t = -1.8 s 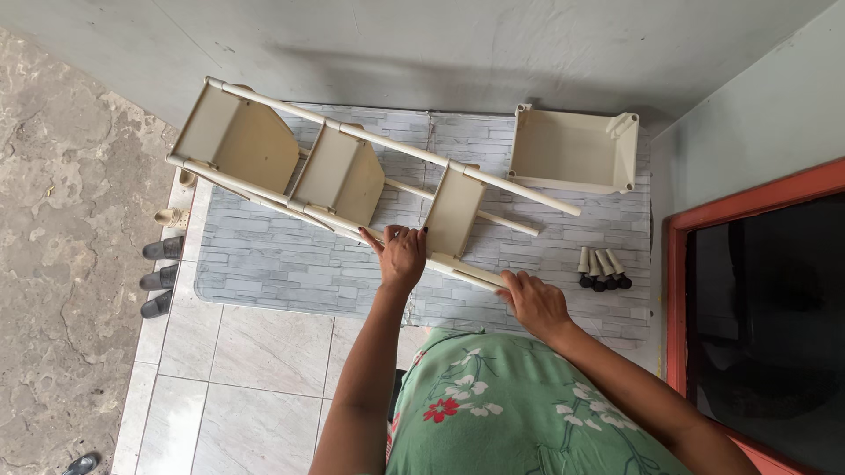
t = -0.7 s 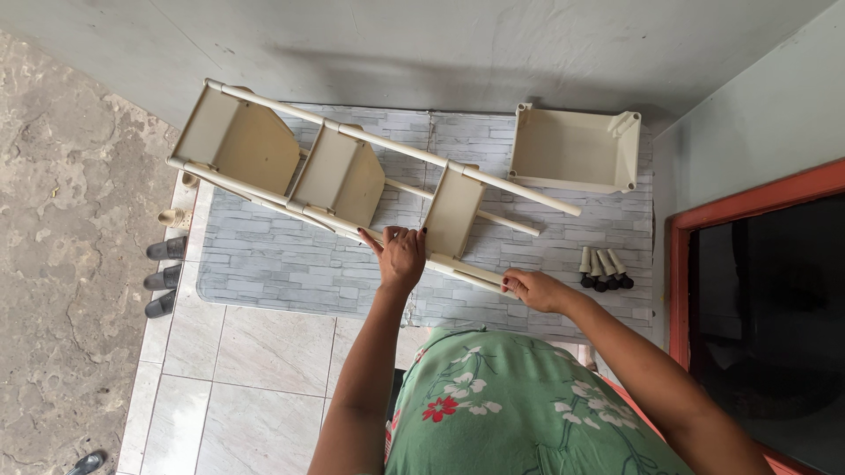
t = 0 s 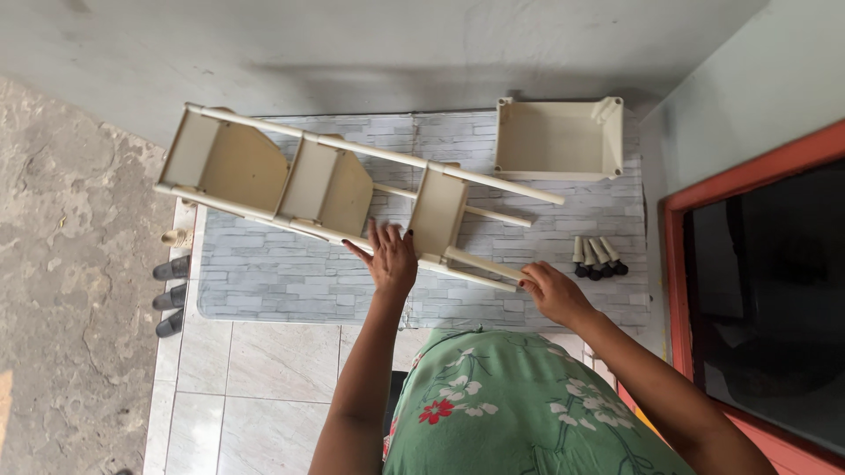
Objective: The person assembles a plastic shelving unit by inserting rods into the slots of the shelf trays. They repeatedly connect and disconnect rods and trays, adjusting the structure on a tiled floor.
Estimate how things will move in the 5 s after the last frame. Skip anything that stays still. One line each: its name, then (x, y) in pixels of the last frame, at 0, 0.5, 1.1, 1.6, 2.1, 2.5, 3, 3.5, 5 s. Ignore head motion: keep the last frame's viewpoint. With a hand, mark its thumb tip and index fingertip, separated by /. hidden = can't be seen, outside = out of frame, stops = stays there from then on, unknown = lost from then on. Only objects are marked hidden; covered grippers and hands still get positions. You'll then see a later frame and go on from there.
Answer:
cream plastic three-tray shelving unit: (323, 189) (341, 189) (349, 187) (343, 197) (336, 200) (338, 205) stops
cream plastic rod: (492, 268) (564, 274) (561, 253) (550, 261) stops
cream plastic rod: (512, 187) (512, 187) (512, 187) (512, 187) (505, 194) (512, 220) (505, 228) stops
left hand: (407, 233)/(397, 230) (469, 245)/(449, 211) (471, 247)/(456, 214) (464, 246)/(450, 213) (456, 258)/(448, 213) (454, 279)/(445, 227) (437, 202)/(423, 202) (453, 202)/(449, 211) (451, 203)/(447, 211)
right hand: (522, 284)/(526, 278) (552, 289)/(557, 285) (554, 273)/(565, 263) (583, 199)/(579, 201) (533, 211)/(531, 195) (544, 239)/(540, 229) (521, 250)/(527, 230) (513, 240)/(531, 239) (531, 244)/(544, 253)

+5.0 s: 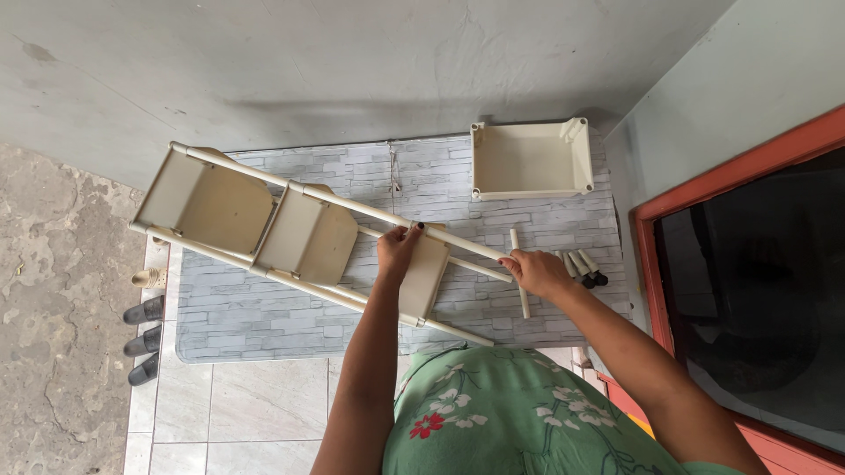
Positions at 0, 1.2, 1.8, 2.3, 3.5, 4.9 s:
right hand: (501, 260)/(516, 268) (486, 257)/(502, 256) (491, 253)/(505, 251) (493, 259)/(508, 257) (493, 258)/(506, 255) (491, 251)/(505, 263)

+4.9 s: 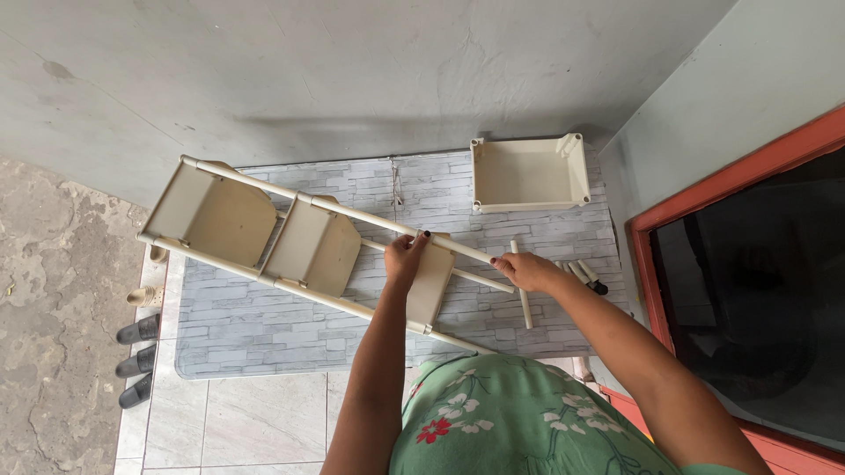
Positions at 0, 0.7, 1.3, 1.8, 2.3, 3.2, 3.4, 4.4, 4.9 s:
cream plastic rod: (482, 256) (482, 256) (483, 256) (483, 258) (485, 256) (483, 256) (486, 255) (525, 262) (540, 276)
right hand: (492, 260)/(506, 272) (498, 269)/(511, 265) (501, 273)/(508, 256) (502, 272)/(495, 258) (505, 274)/(509, 252) (512, 270)/(506, 259) (507, 278)/(510, 256) (534, 287)/(527, 279) (530, 300)/(538, 291)

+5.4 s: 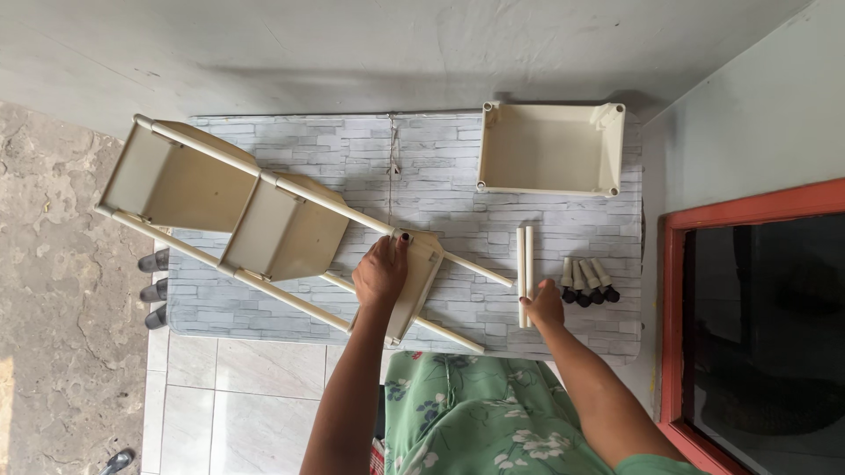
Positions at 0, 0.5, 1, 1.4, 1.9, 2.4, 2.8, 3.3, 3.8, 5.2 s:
cream plastic three-tray shelving unit: (287, 234) (277, 237) (268, 245) (274, 238) (279, 222) (289, 221) (286, 222) (288, 223) (262, 250) (306, 229)
cream plastic rod: (529, 276) (531, 277) (500, 291) stops
left hand: (404, 237)/(394, 254) (399, 242)/(381, 240) (251, 249)/(226, 245) (221, 265)/(221, 264) (236, 245)/(256, 242) (233, 243)/(251, 232) (232, 245)/(251, 242) (236, 249)/(260, 241) (216, 209)/(240, 228) (293, 161)/(297, 157)
right hand: (519, 298)/(540, 285) (514, 293)/(535, 283) (423, 303)/(423, 294) (369, 352)/(362, 309) (392, 332)/(372, 293) (399, 327)/(376, 290) (401, 324)/(378, 288) (403, 322)/(380, 287) (417, 289)/(403, 255) (437, 232)/(435, 201)

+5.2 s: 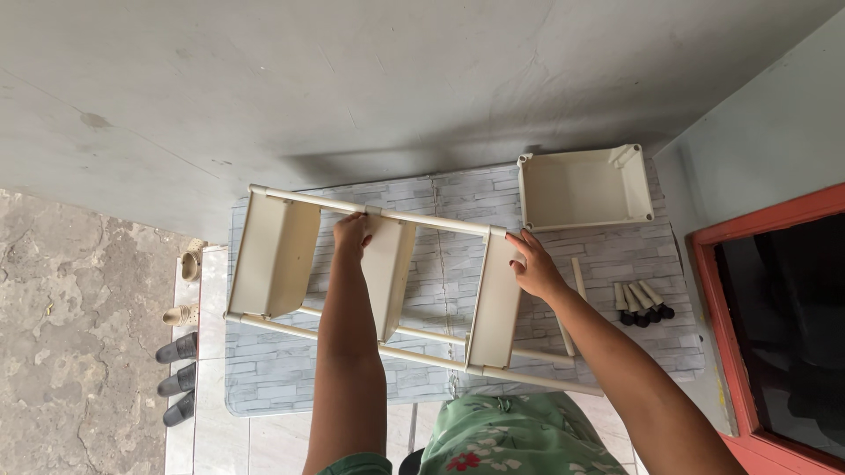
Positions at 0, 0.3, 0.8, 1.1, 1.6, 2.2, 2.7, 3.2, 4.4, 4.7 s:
cream plastic three-tray shelving unit: (383, 274) (388, 268) (387, 260) (387, 260) (387, 254) (384, 287) (383, 281) (394, 269) stops
cream plastic rod: (540, 355) (540, 355) (540, 355) (540, 355) (540, 355) (540, 355) (540, 355) (540, 355) (599, 387) (598, 388)
left hand: (365, 215)/(365, 212) (369, 220)/(360, 208) (308, 270)/(305, 263) (303, 299)/(313, 302) (318, 296)/(323, 285) (322, 246)/(331, 242) (345, 220)/(345, 221) (355, 214)/(331, 203) (496, 312)/(484, 336) (497, 312)/(485, 338)
right hand: (513, 263)/(508, 236) (511, 265)/(507, 235) (488, 328)/(485, 295) (511, 368)/(513, 330) (541, 354)/(539, 342) (573, 322)/(566, 307) (572, 292)/(563, 277) (573, 273)/(568, 260) (563, 374)/(585, 368) (563, 372)/(583, 379)

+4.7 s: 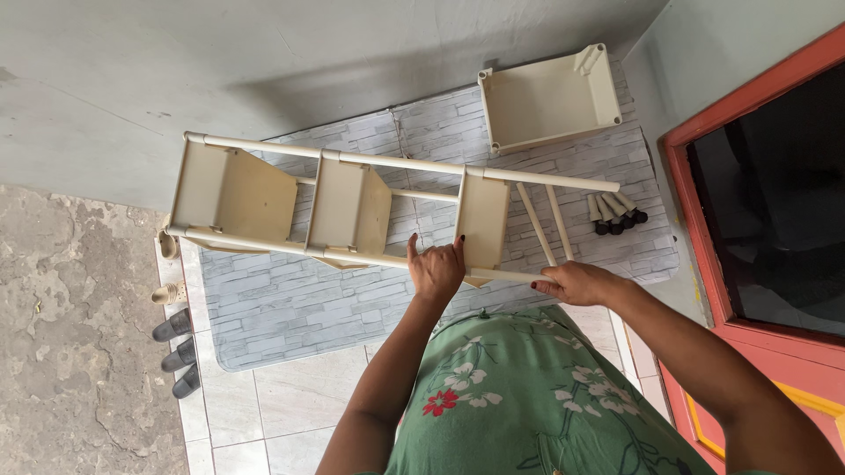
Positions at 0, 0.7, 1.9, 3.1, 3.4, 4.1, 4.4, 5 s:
cream plastic rod: (532, 278) (533, 273) (534, 270) (569, 255) (576, 222) (556, 218) (549, 228) (549, 228)
left hand: (458, 238)/(452, 267) (458, 235)/(452, 266) (458, 234)/(453, 263) (452, 225)/(447, 254) (461, 225)/(448, 209) (470, 218)/(449, 194) (468, 216)/(450, 191) (471, 232)/(457, 205)
right hand: (534, 287)/(556, 291) (539, 280)/(555, 269) (556, 278)/(552, 276) (597, 271)/(590, 255) (588, 254)/(584, 238) (558, 246)/(563, 227) (574, 230)/(579, 214) (577, 210)/(580, 187)

